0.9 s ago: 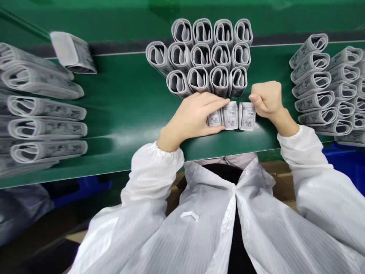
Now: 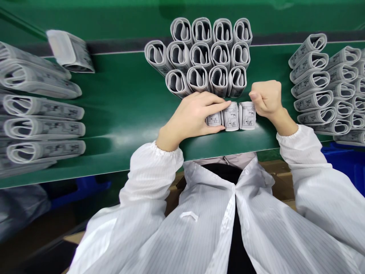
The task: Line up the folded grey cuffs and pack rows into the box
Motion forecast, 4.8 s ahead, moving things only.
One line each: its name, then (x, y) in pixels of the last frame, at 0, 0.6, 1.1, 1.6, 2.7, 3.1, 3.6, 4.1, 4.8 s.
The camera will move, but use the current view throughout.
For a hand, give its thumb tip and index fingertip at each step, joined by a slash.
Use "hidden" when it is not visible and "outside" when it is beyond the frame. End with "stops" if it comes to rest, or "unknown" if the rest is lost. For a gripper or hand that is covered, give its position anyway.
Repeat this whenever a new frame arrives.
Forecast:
left hand: (223, 125)/(231, 105) (223, 125)/(229, 101) (224, 125)/(229, 102) (224, 126)/(229, 102) (225, 127)/(241, 110) (223, 127)/(233, 110) (221, 125)/(234, 107) stops
right hand: (251, 94)/(250, 101) (255, 93)/(254, 101) (255, 93)/(252, 101) (254, 94)/(253, 102) (251, 93)/(253, 101) (254, 94)/(253, 102) (259, 92)/(258, 102) (255, 92)/(254, 102) (254, 93)/(252, 101)

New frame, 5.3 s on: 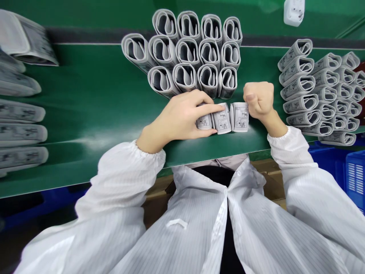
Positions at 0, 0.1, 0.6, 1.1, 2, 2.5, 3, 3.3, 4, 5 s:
left hand: (215, 128)/(222, 108) (215, 128)/(222, 108) (215, 129)/(222, 109) (215, 129)/(222, 107) (214, 128)/(222, 105) (214, 129)/(222, 105) (216, 128)/(225, 109) (216, 130)/(223, 102) (216, 129)/(223, 102) (178, 124)/(174, 108)

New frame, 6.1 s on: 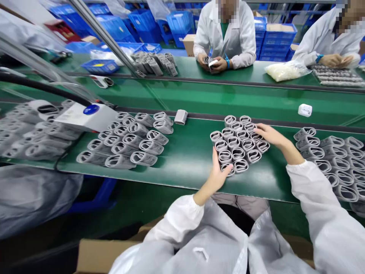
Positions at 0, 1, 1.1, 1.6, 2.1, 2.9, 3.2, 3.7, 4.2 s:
batch of folded grey cuffs: (238, 143) (248, 95) (248, 93) (231, 100) stops
batch of twenty folded grey cuffs: (336, 164) (336, 164) (336, 164) (336, 164) (297, 158) (240, 151) (239, 155) (238, 157) (237, 157)
left hand: (231, 164)/(215, 145) (238, 118)/(238, 105) (237, 114)/(235, 99) (246, 145)/(252, 131) (294, 156)/(288, 138) (233, 180)/(242, 152) (233, 199)/(246, 177) (233, 187)/(246, 184) (236, 193)/(246, 191)
right hand: (251, 130)/(249, 127) (250, 114)/(261, 102) (250, 112)/(262, 99) (273, 157)/(276, 142) unknown

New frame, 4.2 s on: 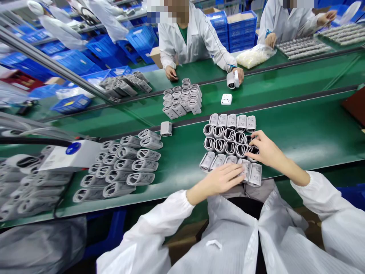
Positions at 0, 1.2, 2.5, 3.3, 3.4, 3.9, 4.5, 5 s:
batch of twenty folded grey cuffs: (230, 149) (236, 147) (239, 146) stops
left hand: (237, 181)/(246, 177) (238, 181)/(236, 162) (208, 124)/(209, 120) (205, 124)/(207, 120) (204, 124)/(207, 120) (206, 125)/(207, 120) (210, 126)/(207, 119) (210, 126)/(206, 120)
right hand: (246, 153)/(249, 148) (245, 146)/(246, 144) (247, 118)/(247, 110) (248, 119)/(250, 108) stops

